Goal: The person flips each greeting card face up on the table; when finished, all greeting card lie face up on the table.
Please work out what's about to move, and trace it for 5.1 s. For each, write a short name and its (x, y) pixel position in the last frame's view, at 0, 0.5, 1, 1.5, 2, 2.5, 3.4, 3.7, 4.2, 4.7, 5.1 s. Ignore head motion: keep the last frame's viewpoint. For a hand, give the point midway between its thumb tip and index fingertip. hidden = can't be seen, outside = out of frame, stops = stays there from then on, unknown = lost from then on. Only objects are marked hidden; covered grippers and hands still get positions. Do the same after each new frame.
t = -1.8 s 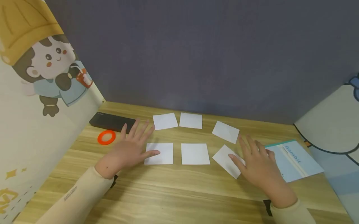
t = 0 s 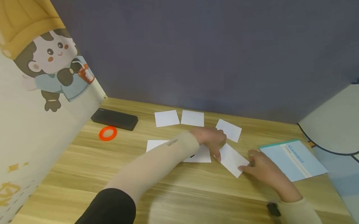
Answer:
left hand: (225, 153) (227, 155) (228, 155) (227, 154) (227, 155) (227, 154) (228, 153) (229, 151) (230, 149) (230, 148) (230, 146)
right hand: (248, 159) (246, 165) (246, 165) (245, 167) (245, 167) (245, 166) (248, 165) (249, 164) (250, 163) (250, 162) (252, 158)

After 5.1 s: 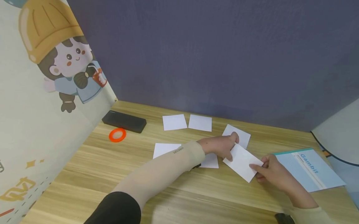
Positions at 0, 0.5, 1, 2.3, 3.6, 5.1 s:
greeting card with red blossoms and white back: (243, 162) (245, 160) (247, 156) (255, 148) (260, 147) (259, 156)
left hand: (238, 152) (239, 149) (239, 145) (248, 143) (248, 145) (248, 155)
right hand: (259, 165) (262, 162) (264, 160) (272, 154) (267, 153) unknown

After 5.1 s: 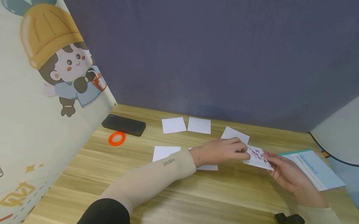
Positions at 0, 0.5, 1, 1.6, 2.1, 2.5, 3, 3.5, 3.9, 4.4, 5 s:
greeting card with red blossoms and white back: (257, 157) (256, 158) (254, 157) (253, 156) (251, 156) (249, 158) (245, 163) (243, 167) stops
left hand: (247, 156) (245, 155) (241, 142) (244, 145) (242, 147) (238, 152) (235, 157) (233, 158) (234, 159) (234, 160) (237, 158)

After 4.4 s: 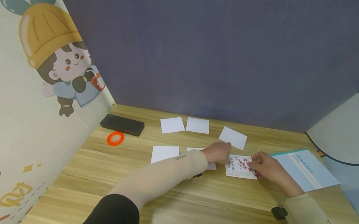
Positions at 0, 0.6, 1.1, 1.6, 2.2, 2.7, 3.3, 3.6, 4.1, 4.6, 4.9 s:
left hand: (232, 159) (235, 157) (234, 151) (228, 138) (227, 136) (228, 140) (228, 141) (228, 137) (223, 136) (224, 136) (226, 132)
right hand: (253, 162) (254, 162) (253, 156) (248, 148) (247, 144) (246, 143) (246, 143) (246, 141) (247, 142) (246, 142) (246, 138)

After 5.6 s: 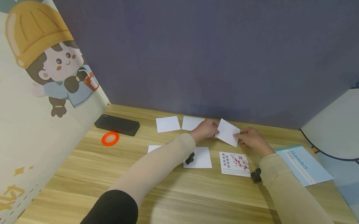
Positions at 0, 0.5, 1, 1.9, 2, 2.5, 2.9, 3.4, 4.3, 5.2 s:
greeting card with red blossoms and white back: (228, 133) (228, 128) (231, 126) (236, 124) (236, 124) (237, 129) (233, 133) (231, 134) (228, 133) (229, 132)
left hand: (221, 130) (222, 128) (223, 125) (225, 124) (226, 125) (227, 133) (223, 135) (221, 135) (219, 131) (219, 134)
right hand: (240, 135) (241, 129) (242, 126) (243, 126) (243, 125) (245, 124) (240, 127) stops

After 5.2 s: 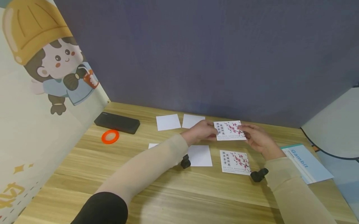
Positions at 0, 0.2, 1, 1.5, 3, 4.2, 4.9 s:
left hand: (220, 132) (220, 132) (221, 136) (219, 130) (196, 118) (192, 125) (190, 123)
right hand: (241, 127) (240, 127) (242, 132) (241, 131) (220, 122) (204, 124) (205, 124)

